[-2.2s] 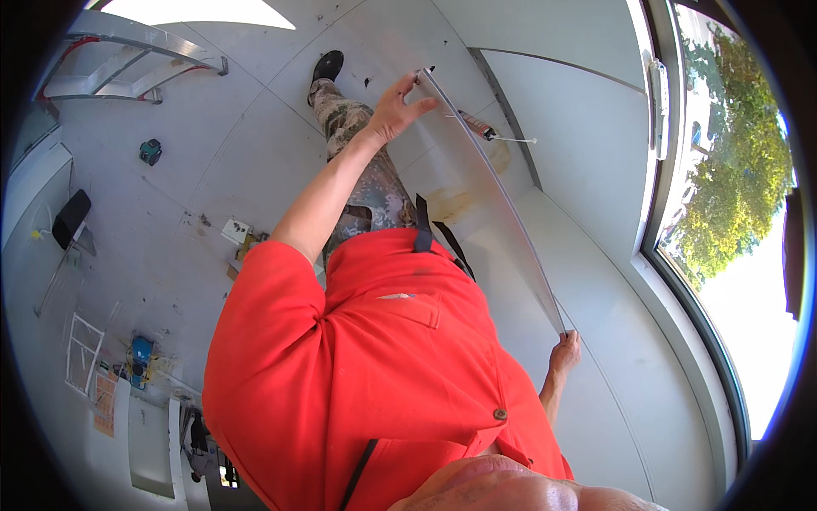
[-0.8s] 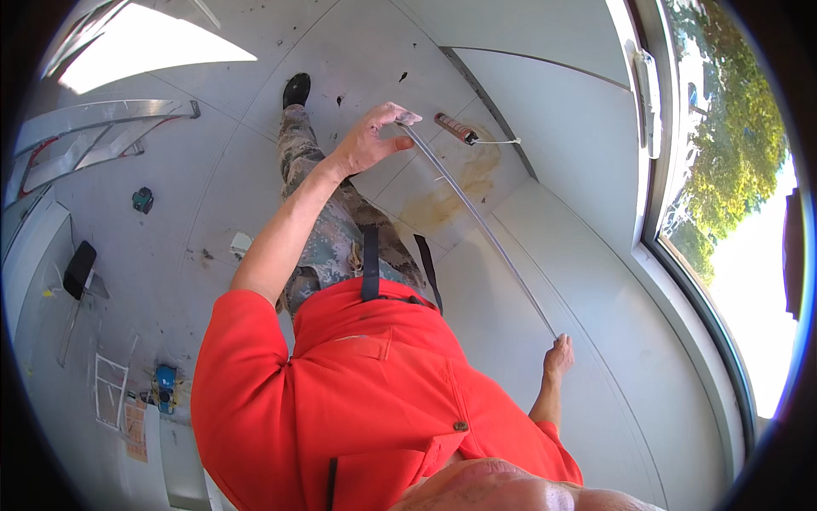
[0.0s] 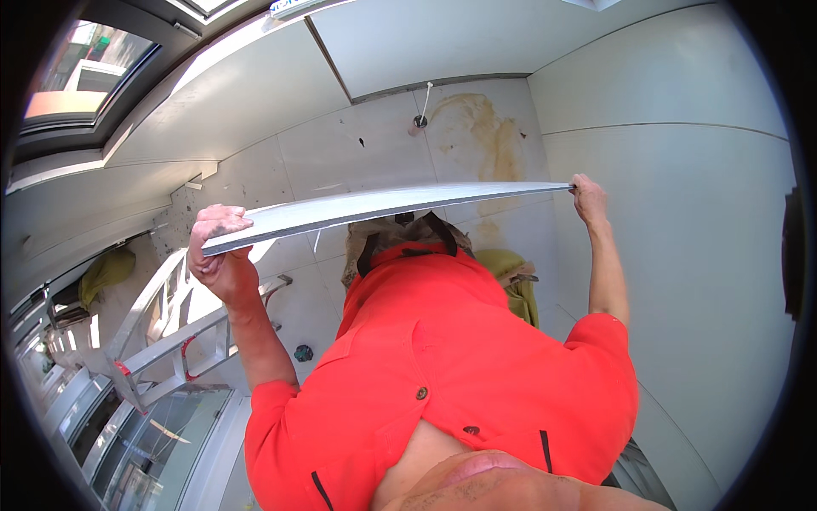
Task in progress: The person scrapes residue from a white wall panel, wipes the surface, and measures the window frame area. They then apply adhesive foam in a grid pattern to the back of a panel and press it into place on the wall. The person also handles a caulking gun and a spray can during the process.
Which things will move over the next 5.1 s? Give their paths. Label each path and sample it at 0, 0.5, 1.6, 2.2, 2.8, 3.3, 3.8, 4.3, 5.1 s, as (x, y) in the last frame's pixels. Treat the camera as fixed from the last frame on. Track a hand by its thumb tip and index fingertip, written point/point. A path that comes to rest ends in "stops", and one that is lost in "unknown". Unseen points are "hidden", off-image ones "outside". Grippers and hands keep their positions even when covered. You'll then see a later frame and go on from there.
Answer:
large white wall panel: (408, 202) (383, 207) (555, 198) (576, 128) (526, 86) (483, 60) (492, 52) (496, 44) (490, 44)
left hand: (254, 226)/(239, 229) (375, 211)/(342, 207) (591, 190)/(587, 172) (637, 182)/(638, 179) (603, 103)/(603, 101) (546, 49)/(548, 49) (500, 14)/(502, 15) (485, 6)/(487, 6) (482, 12)/(484, 11)
right hand: (572, 187)/(576, 184) (425, 199)/(439, 192) (670, 326)/(670, 321) (650, 236)/(658, 220) (632, 142)/(631, 137) (590, 69)/(588, 67) (544, 25)/(543, 23) (528, 16)/(528, 13) (525, 20)/(523, 18)

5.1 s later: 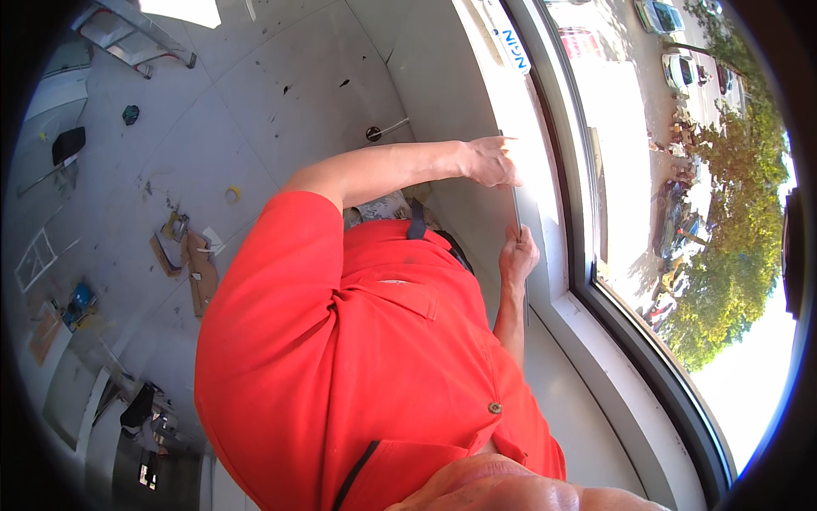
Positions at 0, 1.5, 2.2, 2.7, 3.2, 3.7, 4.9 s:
large white wall panel: (466, 194) (463, 189) (471, 173) (471, 168) (488, 164) (497, 211) (495, 195)
left hand: (503, 181)/(506, 182) (503, 183)/(500, 181) (488, 80)/(446, 59) (500, 79)/(456, 51) (486, 65)/(471, 50) (487, 44)/(475, 31) (466, 37)/(459, 31)
right hand: (512, 230)/(514, 228) (507, 228)/(510, 229) (516, 223)/(519, 226) (520, 222)/(523, 225) (527, 226)/(535, 225) (521, 267)/(529, 278) (535, 287)/(532, 276)

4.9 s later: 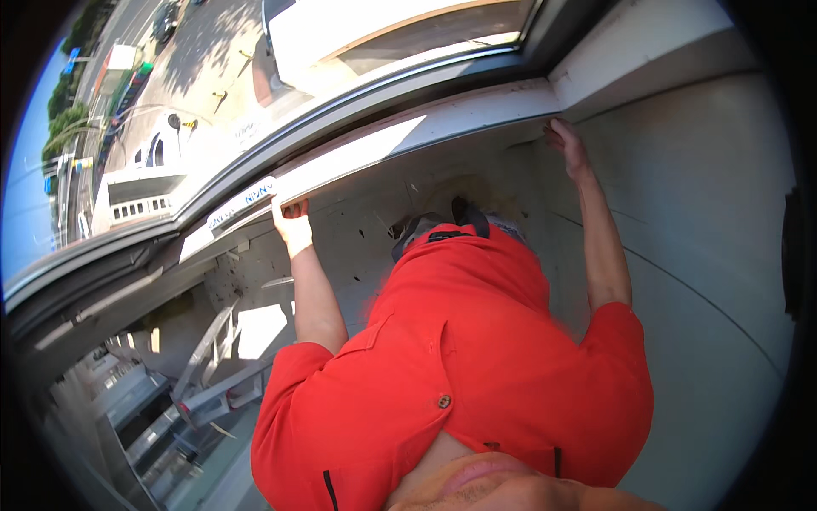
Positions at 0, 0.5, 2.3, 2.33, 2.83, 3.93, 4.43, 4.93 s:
large white wall panel: (415, 172) (399, 173) (389, 207) (387, 207) (338, 245) (264, 302) (305, 264) (374, 229)
left hand: (274, 199)/(277, 193) (285, 186)/(285, 186) (286, 197)/(294, 199) (285, 199)/(293, 202) (251, 244)/(251, 252) (202, 344)/(204, 345) (220, 280)/(223, 283) (288, 209)/(294, 213)
right hand: (554, 121)/(546, 117) (562, 96)/(565, 103) (459, 161)/(457, 158) (458, 162)/(456, 159) (374, 198)/(374, 193) (251, 298)/(246, 299) (321, 242)/(325, 240) (468, 173)/(468, 168)

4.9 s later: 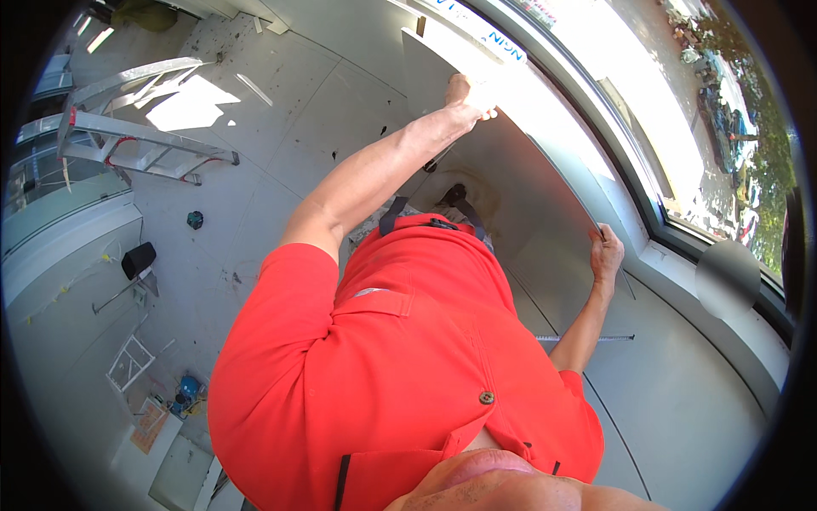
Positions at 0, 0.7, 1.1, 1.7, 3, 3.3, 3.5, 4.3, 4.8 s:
large white wall panel: (517, 179) (518, 159) (520, 152) (508, 138) (498, 140) (520, 165) (509, 156) (517, 139) (518, 142)
left hand: (494, 85)/(495, 93) (513, 76)/(473, 72) (514, 71)/(493, 69) (498, 85)/(505, 67) unknown
right hand: (594, 229)/(596, 226) (596, 216)/(598, 215) (594, 210)/(597, 210) (590, 200)/(591, 199) (551, 254)/(548, 242) (555, 273)/(552, 266) (559, 264)/(554, 270) (559, 248)/(556, 253) (563, 247)/(560, 251)

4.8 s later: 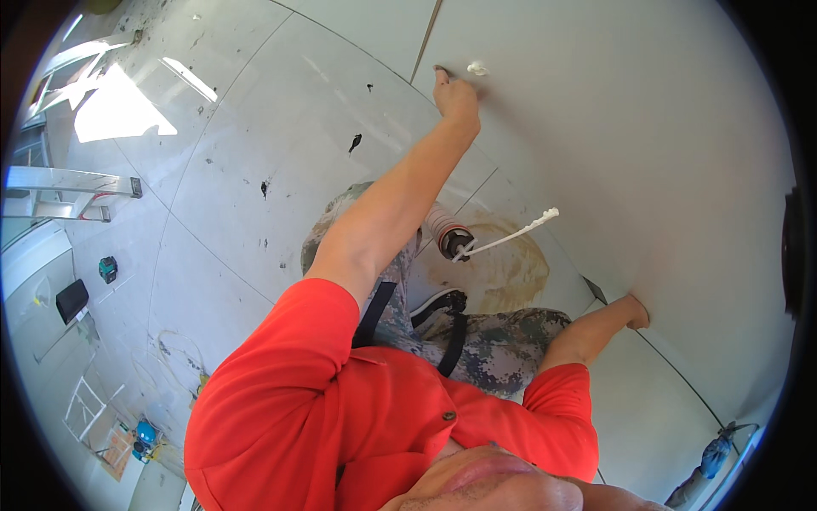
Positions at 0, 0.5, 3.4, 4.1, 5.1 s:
large white wall panel: (613, 141) (621, 111) (674, 97) (757, 238) (742, 193)
left hand: (459, 87)/(446, 65) (431, 19)/outside unknown
right hand: (655, 297)/(651, 302) (646, 309)/(640, 307) (670, 322)/(666, 311) (657, 316)/(654, 308) (708, 312)/(713, 337)

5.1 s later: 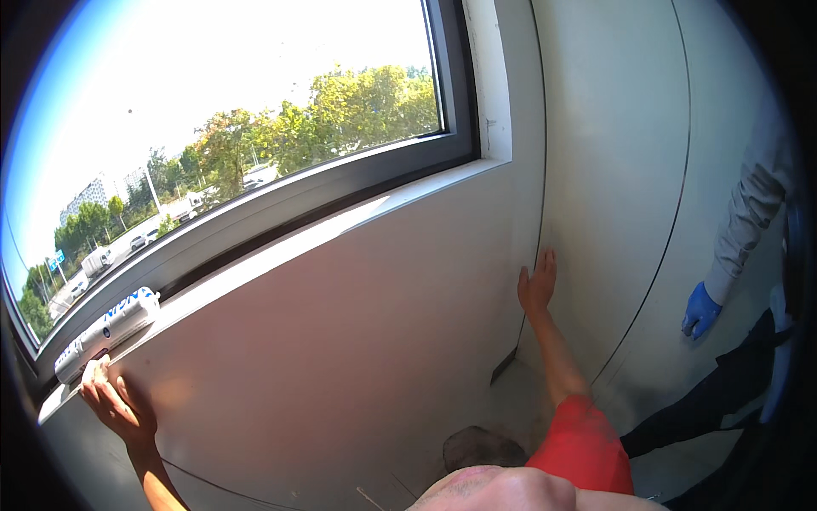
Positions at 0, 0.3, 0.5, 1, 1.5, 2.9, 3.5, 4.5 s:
large white wall panel: (351, 351) (366, 349) (364, 345) (372, 349) (360, 375) (282, 379) (336, 363) (318, 267)
left hand: (114, 377)/(99, 359) (115, 382)/(102, 363) (110, 385)/(98, 365) (125, 394)/(114, 377) (169, 403)/(156, 389) (136, 409)/(142, 419) (136, 410)/(155, 458) (112, 368)/(126, 357)
right hand: (525, 268)/(544, 249) (556, 170)/(558, 141) (556, 171)/(557, 141) (569, 175)/(565, 143) (565, 204)/(572, 192) (455, 239)/(446, 236) (473, 224)/(470, 220) (415, 122)/(412, 124)

